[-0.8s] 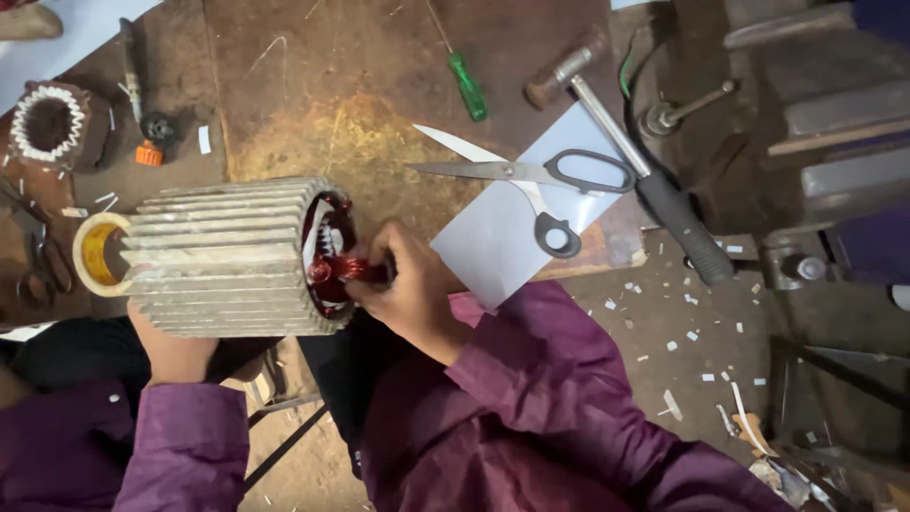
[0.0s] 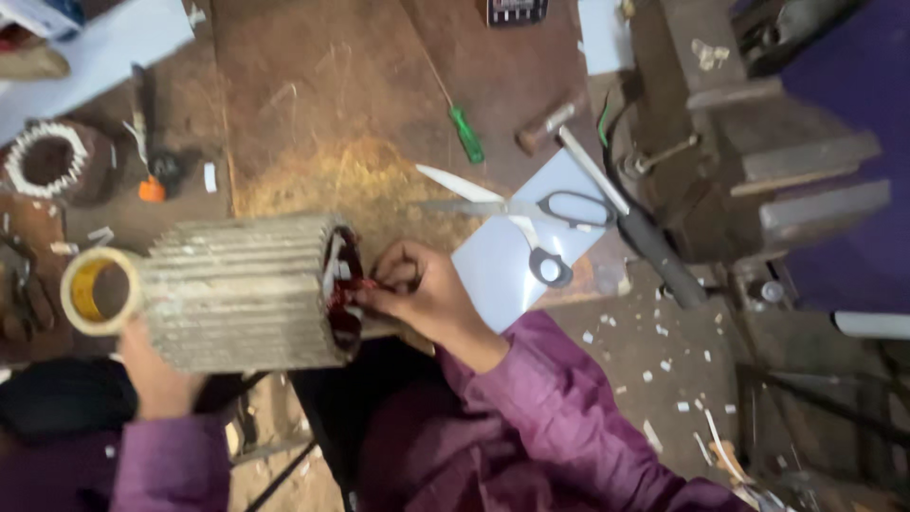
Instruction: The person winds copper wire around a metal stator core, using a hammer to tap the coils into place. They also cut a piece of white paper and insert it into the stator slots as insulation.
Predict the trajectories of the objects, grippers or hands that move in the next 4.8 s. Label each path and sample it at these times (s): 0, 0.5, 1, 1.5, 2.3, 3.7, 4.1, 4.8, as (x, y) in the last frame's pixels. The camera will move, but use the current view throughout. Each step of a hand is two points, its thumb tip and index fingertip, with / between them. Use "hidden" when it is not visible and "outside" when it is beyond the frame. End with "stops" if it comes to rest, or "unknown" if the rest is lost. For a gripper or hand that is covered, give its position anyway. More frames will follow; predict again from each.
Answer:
ribbed metal stator housing with copper coils: (249, 293) (258, 290) (262, 294) (261, 284) (293, 291) (409, 294) (339, 238) (313, 256)
left hand: (209, 306)/(198, 293) (217, 302)/(208, 294) (209, 308)/(204, 299) (170, 298)/(164, 284) (213, 320)/(204, 289) (345, 356)/(334, 355) (262, 275)/(258, 255) (243, 279)/(236, 276)
right hand: (361, 298)/(377, 278) (367, 275)/(377, 267) (365, 289)/(350, 258) (361, 276)/(354, 259) (394, 270)/(367, 255) (465, 280)/(451, 264) (425, 225)/(417, 209) (398, 230)/(395, 218)

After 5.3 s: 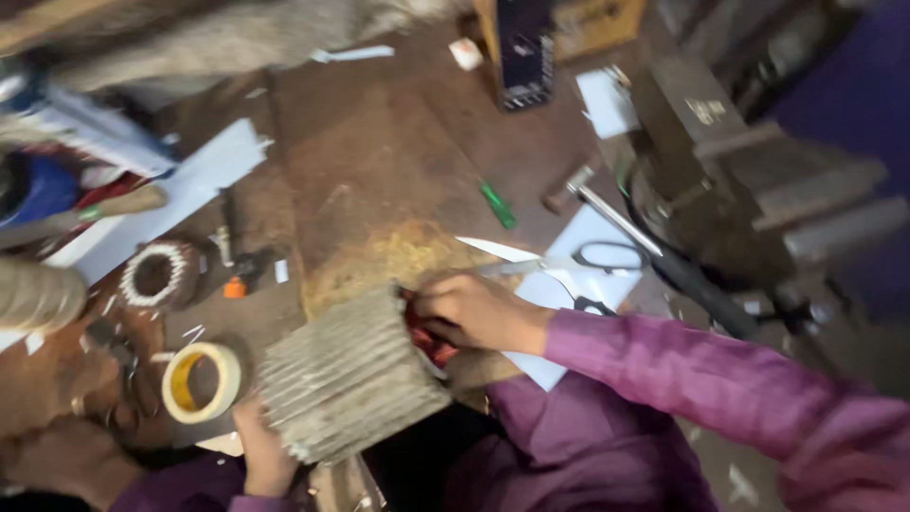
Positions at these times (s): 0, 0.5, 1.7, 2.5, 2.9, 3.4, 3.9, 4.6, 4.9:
ribbed metal stator housing with copper coils: (353, 374) (343, 346) (342, 329) (346, 354) (355, 352) (362, 349) (338, 337) (350, 355) (348, 340)
left hand: (312, 392)/(306, 368) (297, 346)/(292, 319) (273, 338)/(285, 320) (291, 373)/(278, 353) (314, 390)/(307, 370) (308, 384)/(301, 368) (262, 342)/(263, 322) (290, 336)/(304, 306) (316, 353)/(319, 320)
right hand: (430, 329)/(419, 314) (425, 313)/(418, 298) (429, 290)/(421, 285) (435, 292)/(395, 252) (423, 295)/(386, 254) (433, 293)/(383, 257) (429, 334)/(428, 316) (438, 361)/(440, 348) (430, 348)/(434, 333)

